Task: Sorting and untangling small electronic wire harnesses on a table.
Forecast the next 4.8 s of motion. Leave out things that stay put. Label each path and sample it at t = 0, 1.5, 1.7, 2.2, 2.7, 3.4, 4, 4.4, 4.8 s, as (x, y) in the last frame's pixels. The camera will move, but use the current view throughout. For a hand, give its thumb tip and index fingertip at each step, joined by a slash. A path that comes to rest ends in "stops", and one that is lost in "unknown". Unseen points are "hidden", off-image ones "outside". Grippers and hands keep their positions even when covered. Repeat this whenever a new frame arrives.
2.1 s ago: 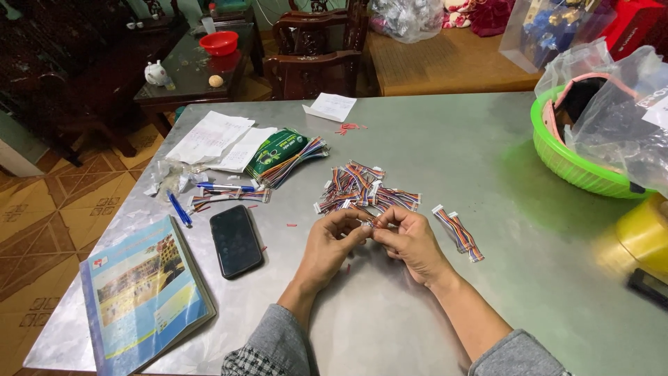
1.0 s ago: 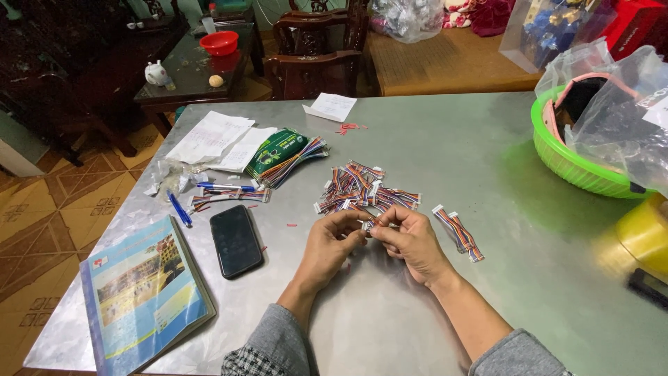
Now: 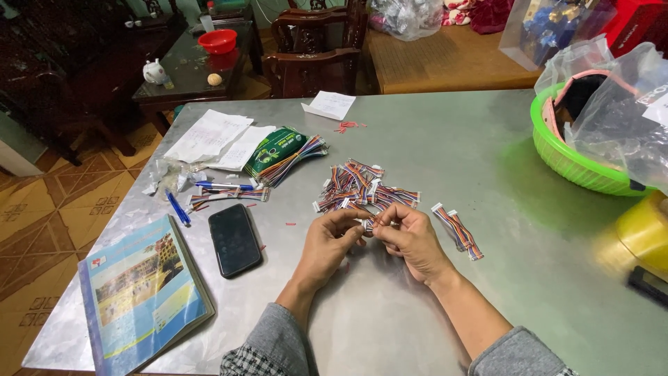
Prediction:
multicolored wire harness with white connectors: (374, 222) (373, 224) (374, 224) (373, 224) (373, 225) (373, 224) (373, 225) (372, 223) (430, 218)
left hand: (362, 230)/(369, 213) (366, 228)/(370, 217) (365, 227)/(371, 214) (365, 226)/(373, 212) (366, 226)/(373, 213) (365, 227)/(373, 214) (365, 227)/(372, 214) (363, 227)/(370, 212) (340, 215)/(324, 188)
right hand: (372, 232)/(382, 229) (373, 232)/(381, 230) (372, 232)/(380, 231) (371, 234)/(377, 232) (373, 232)/(377, 230) (375, 229)/(379, 228) (372, 235)/(375, 234) (367, 233)/(371, 230) (416, 222)/(420, 220)

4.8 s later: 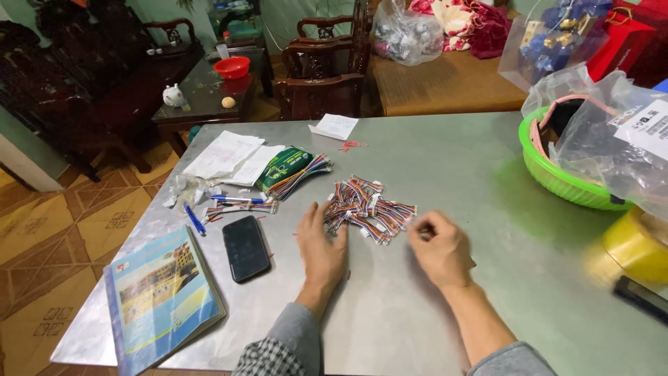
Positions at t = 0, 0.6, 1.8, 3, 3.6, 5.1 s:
multicolored wire harness with white connectors: (426, 229) hidden (443, 240) stops
left hand: (343, 226)/(329, 201) (360, 263)/(347, 225) (353, 254)/(352, 229) (355, 256)/(350, 235) (354, 256)/(359, 236) (355, 257)/(347, 237)
right hand: (413, 232)/(417, 231) (423, 222)/(427, 219) (362, 250)/(378, 213) (392, 246)/(390, 230) (392, 237)/(389, 224) (371, 242)/(378, 228)

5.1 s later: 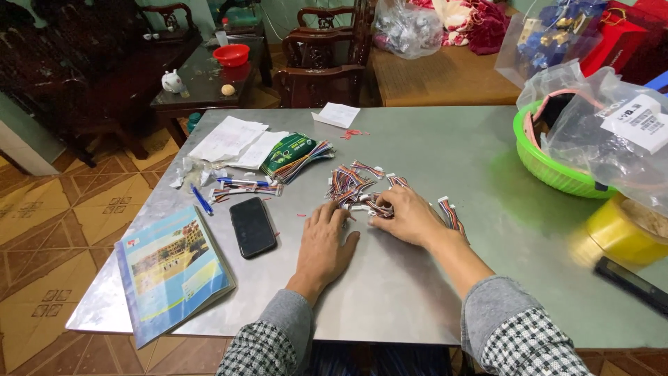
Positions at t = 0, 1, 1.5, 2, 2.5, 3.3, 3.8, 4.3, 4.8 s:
multicolored wire harness with white connectors: hidden (382, 211) (390, 230) (383, 228) (379, 224) (384, 229) (394, 236) (394, 216) (389, 210)
left hand: (357, 235)/(350, 217) (354, 233)/(346, 222) (346, 224)/(349, 218) (375, 246)/(361, 239) (375, 239)/(376, 240) (377, 242)/(381, 247) (365, 233)/(362, 226) (362, 211)/(354, 209) (370, 216)/(367, 206)
right hand: (372, 221)/(379, 209) (392, 223)/(396, 223) (396, 221)/(396, 222) (390, 226)/(390, 225) (389, 223)/(393, 220) (378, 232)/(381, 232) (382, 223)/(383, 225) (386, 218)/(385, 223) (377, 218)/(381, 218)

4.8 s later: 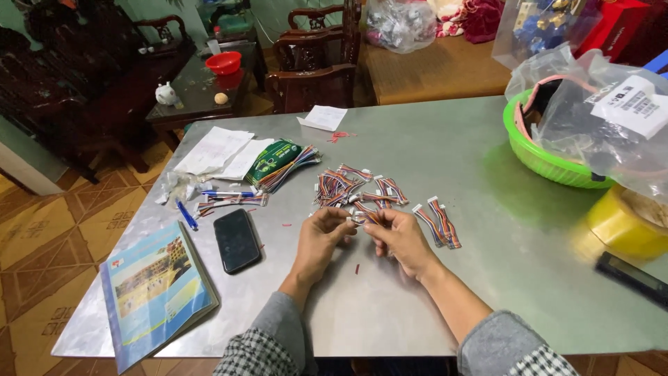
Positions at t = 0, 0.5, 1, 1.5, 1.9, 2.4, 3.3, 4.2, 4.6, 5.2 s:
left hand: (354, 224)/(351, 214) (348, 207)/(353, 198) (353, 209)/(359, 199) (357, 212)/(362, 204) (358, 211)/(362, 204) (362, 216)/(365, 208) stops

